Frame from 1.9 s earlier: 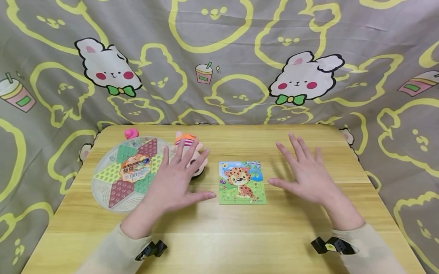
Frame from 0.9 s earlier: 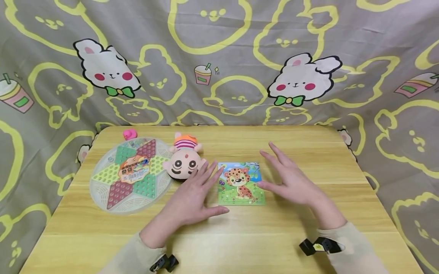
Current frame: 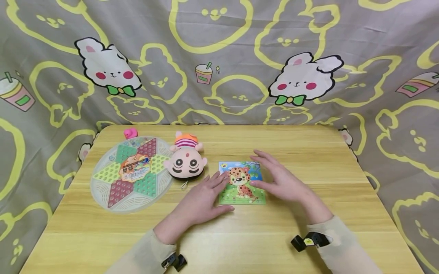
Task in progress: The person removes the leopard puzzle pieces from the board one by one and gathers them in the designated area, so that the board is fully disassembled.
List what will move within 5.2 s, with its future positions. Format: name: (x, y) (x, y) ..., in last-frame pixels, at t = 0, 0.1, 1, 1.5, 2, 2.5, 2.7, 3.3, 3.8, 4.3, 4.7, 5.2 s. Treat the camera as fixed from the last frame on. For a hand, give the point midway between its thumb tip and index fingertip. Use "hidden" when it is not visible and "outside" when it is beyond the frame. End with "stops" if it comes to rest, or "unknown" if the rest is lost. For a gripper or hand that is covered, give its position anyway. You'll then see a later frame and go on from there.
right hand: (251, 170) (250, 170) (244, 169) (235, 171) (229, 168) (224, 171) stops

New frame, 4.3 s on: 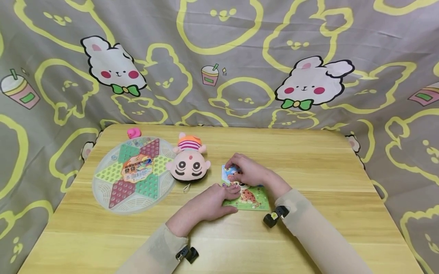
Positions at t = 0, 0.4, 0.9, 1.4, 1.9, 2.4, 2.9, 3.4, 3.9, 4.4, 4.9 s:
blue corner puzzle piece with leopard ear: (231, 171) (232, 171) (231, 171) (232, 171) (233, 171) (232, 172) (232, 173) (233, 170) (245, 167) (268, 165) (275, 167)
right hand: (227, 173) (228, 174) (228, 173) (228, 173) (229, 173) (230, 173) (231, 174) (234, 172) (247, 169) (271, 167) (278, 169)

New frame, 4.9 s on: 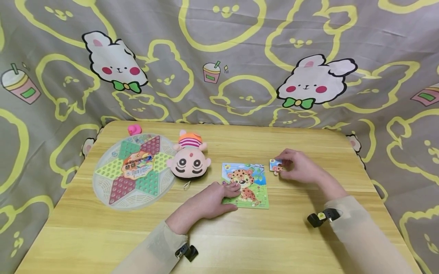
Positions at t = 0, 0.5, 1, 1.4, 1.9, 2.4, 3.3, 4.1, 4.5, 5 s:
left hand: (240, 202) (240, 202) (241, 201) (251, 202) stops
right hand: (279, 168) (278, 166) (269, 165) (252, 170) (242, 174) (240, 175) (240, 174) (241, 173) stops

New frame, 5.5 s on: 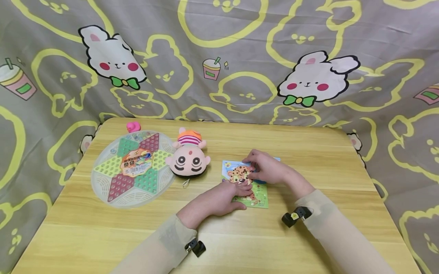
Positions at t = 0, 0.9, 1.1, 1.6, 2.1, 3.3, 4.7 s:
puzzle piece with spotted leopard forehead: (246, 167) (259, 166) (265, 164) (285, 164) (294, 163) stops
right hand: (245, 170) (259, 168) (267, 168) (287, 165) (298, 165) (286, 163) (255, 172)

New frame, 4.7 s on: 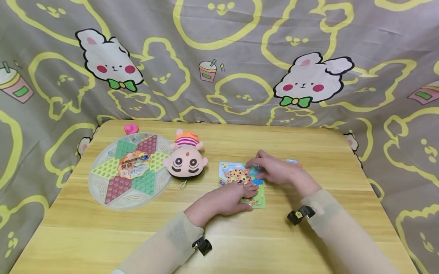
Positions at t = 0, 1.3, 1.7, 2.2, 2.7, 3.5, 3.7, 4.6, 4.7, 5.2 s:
blue-green corner puzzle piece with leaves: (254, 170) (254, 170) (254, 171) (254, 170) (255, 170) (275, 166) (287, 165) (313, 168) stops
right hand: (251, 173) (253, 172) (253, 171) (254, 172) (256, 171) (278, 168) (289, 167) (316, 168) stops

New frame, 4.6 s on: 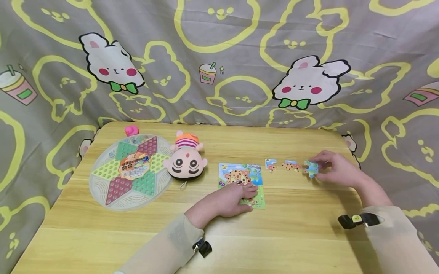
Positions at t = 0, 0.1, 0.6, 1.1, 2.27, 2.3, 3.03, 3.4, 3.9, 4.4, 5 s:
right hand: (314, 169) (314, 169) (313, 170) (312, 166) (278, 169) (277, 169) (245, 178) (232, 181) stops

